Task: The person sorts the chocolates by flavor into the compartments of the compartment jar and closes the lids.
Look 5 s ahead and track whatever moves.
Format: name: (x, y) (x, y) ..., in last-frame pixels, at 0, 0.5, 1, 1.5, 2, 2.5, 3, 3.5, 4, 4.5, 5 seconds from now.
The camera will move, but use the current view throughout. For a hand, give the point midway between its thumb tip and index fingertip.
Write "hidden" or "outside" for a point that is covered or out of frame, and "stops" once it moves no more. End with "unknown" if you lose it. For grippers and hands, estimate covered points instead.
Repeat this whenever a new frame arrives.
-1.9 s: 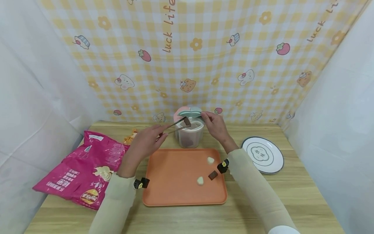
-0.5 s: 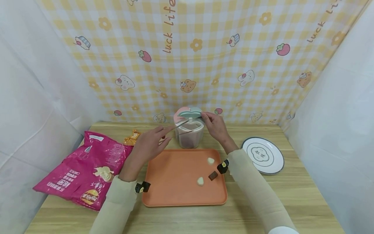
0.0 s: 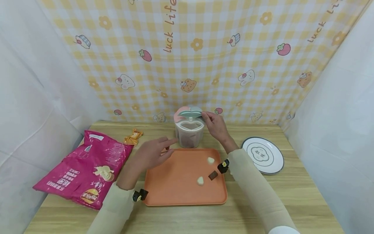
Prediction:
metal tongs: (187, 148) (193, 166) (200, 174) (201, 174) (202, 174) (191, 163) (177, 144) (174, 128) (175, 129) (173, 129) (165, 137)
brown rectangular chocolate: (213, 175) (213, 175) (213, 175) (214, 176) (214, 175) (207, 164) (195, 140) (192, 123) (189, 126) hidden hidden
left hand: (174, 148) (186, 168) (191, 176) (192, 176) (192, 175) (182, 166) (167, 148) (164, 132) (165, 132) (164, 132) (156, 142)

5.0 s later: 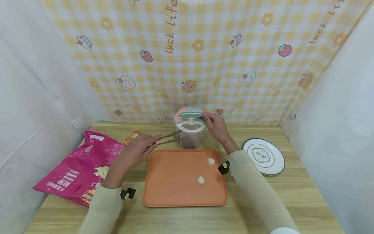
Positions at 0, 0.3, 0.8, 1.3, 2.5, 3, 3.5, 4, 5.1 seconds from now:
metal tongs: (166, 138) (163, 153) (159, 165) (157, 169) (164, 172) stops
left hand: (157, 143) (152, 155) (150, 167) (149, 172) (168, 125) (181, 113) (180, 115) (180, 123) (181, 128)

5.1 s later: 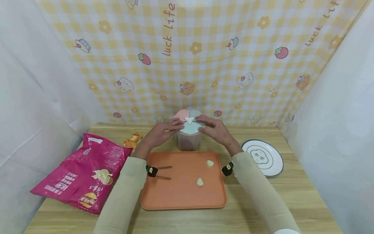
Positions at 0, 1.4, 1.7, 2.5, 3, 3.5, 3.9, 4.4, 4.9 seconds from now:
left hand: (179, 130) (181, 123) (183, 123) (180, 123) (181, 125) (182, 127) (182, 128) (183, 123) (181, 117)

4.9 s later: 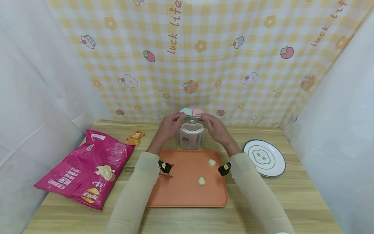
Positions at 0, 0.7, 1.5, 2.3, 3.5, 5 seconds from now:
metal tongs: (168, 173) (168, 173) (168, 173) (158, 169) (173, 174) (188, 180)
left hand: (184, 115) (182, 116) (164, 138) (150, 170) (162, 176) (180, 183)

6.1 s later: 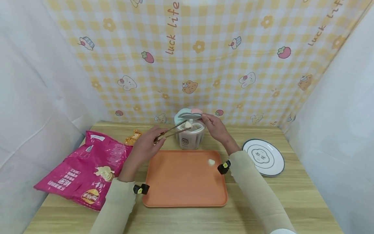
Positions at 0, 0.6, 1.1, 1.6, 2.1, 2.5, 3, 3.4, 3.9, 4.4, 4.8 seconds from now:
metal tongs: (173, 131) (172, 130) (172, 130) (176, 132) (193, 159) (198, 160) stops
left hand: (165, 135) (164, 134) (164, 134) (167, 140) (185, 160) (192, 161) (192, 163) (191, 162) (189, 161) (191, 164) (188, 161)

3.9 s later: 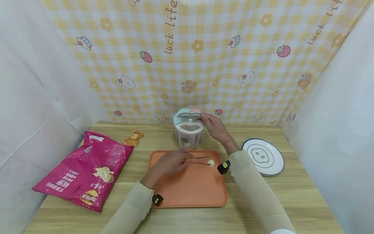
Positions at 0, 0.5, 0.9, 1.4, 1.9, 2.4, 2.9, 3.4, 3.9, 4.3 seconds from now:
metal tongs: (197, 161) (198, 162) (196, 160) (180, 145) (174, 130) (174, 131) (173, 131) (164, 138) (158, 157) (158, 165)
white heart-shaped chocolate: (211, 162) (211, 162) (210, 162) (196, 141) (189, 125) (190, 125) hidden hidden hidden hidden
left hand: (188, 161) (191, 164) (188, 161) (170, 148) (163, 134) (165, 135) (165, 135) (157, 143) (149, 162) (149, 168)

